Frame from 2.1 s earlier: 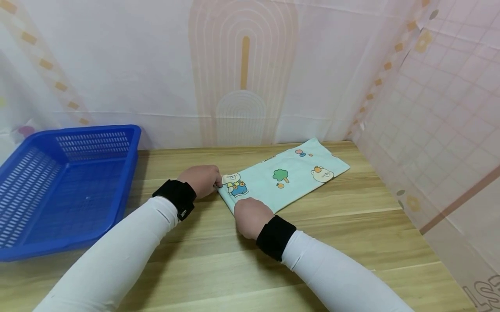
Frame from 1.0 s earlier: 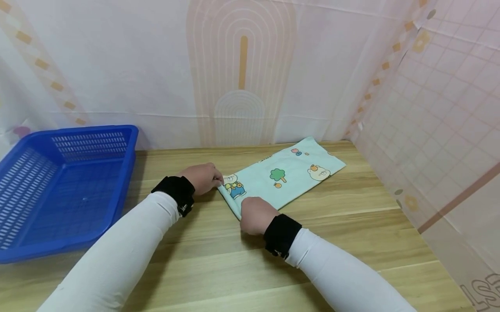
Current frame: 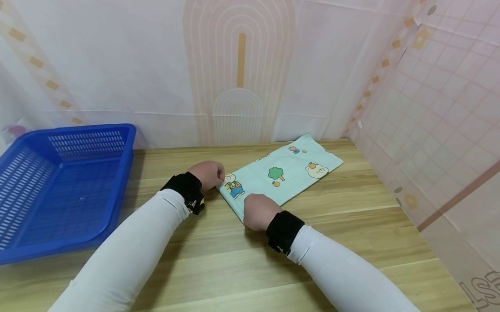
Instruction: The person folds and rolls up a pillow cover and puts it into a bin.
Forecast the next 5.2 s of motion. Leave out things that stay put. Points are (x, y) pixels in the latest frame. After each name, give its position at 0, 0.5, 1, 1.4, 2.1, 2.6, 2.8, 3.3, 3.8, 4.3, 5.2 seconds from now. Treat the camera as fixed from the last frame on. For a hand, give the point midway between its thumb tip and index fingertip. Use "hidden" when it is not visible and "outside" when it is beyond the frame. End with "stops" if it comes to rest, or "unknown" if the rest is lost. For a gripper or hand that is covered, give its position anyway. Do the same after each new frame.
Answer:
right hand: (238, 216) (236, 219) (236, 220) (238, 221) (243, 216) (243, 215) (246, 214) (245, 215) (244, 222) (244, 220) (252, 211)

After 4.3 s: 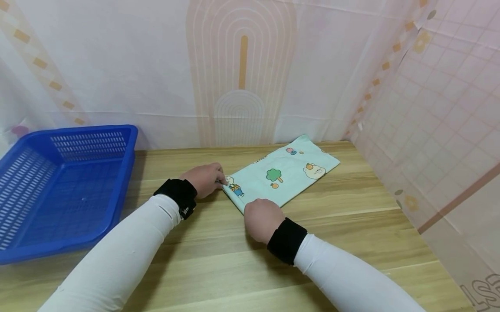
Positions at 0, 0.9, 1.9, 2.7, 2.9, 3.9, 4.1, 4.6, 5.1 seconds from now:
right hand: (242, 220) (250, 211) (243, 218) (250, 215) (250, 213) (252, 212) (252, 213) (253, 216) (255, 216)

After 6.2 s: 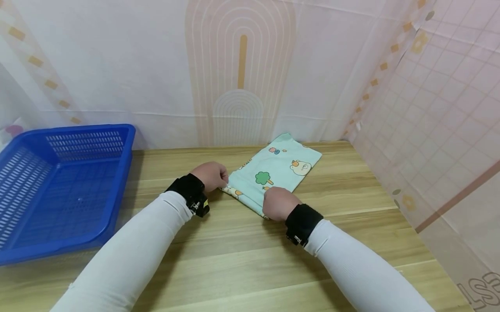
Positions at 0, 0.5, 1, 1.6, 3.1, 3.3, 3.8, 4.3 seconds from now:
mint green cartoon-print pillow cover: (271, 172) (271, 172) (271, 172) (272, 172) (268, 171) (259, 174) (239, 187) (243, 192)
left hand: (214, 184) (212, 189) (213, 190) (214, 189) (214, 192) (209, 205) (200, 236) (207, 238)
right hand: (258, 208) (253, 211) (253, 212) (255, 212) (256, 208) (255, 210) (253, 225) (262, 233)

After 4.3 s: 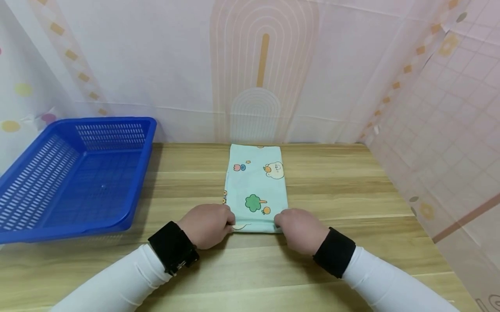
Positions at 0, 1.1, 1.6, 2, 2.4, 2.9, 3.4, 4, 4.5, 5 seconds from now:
left hand: (219, 231) (219, 222) (220, 223) (223, 223) (226, 223) (226, 220) (225, 220) (229, 217) (229, 215) (229, 213)
right hand: (272, 231) (269, 224) (270, 224) (269, 226) (264, 229) (265, 227) (265, 227) (264, 220) stops

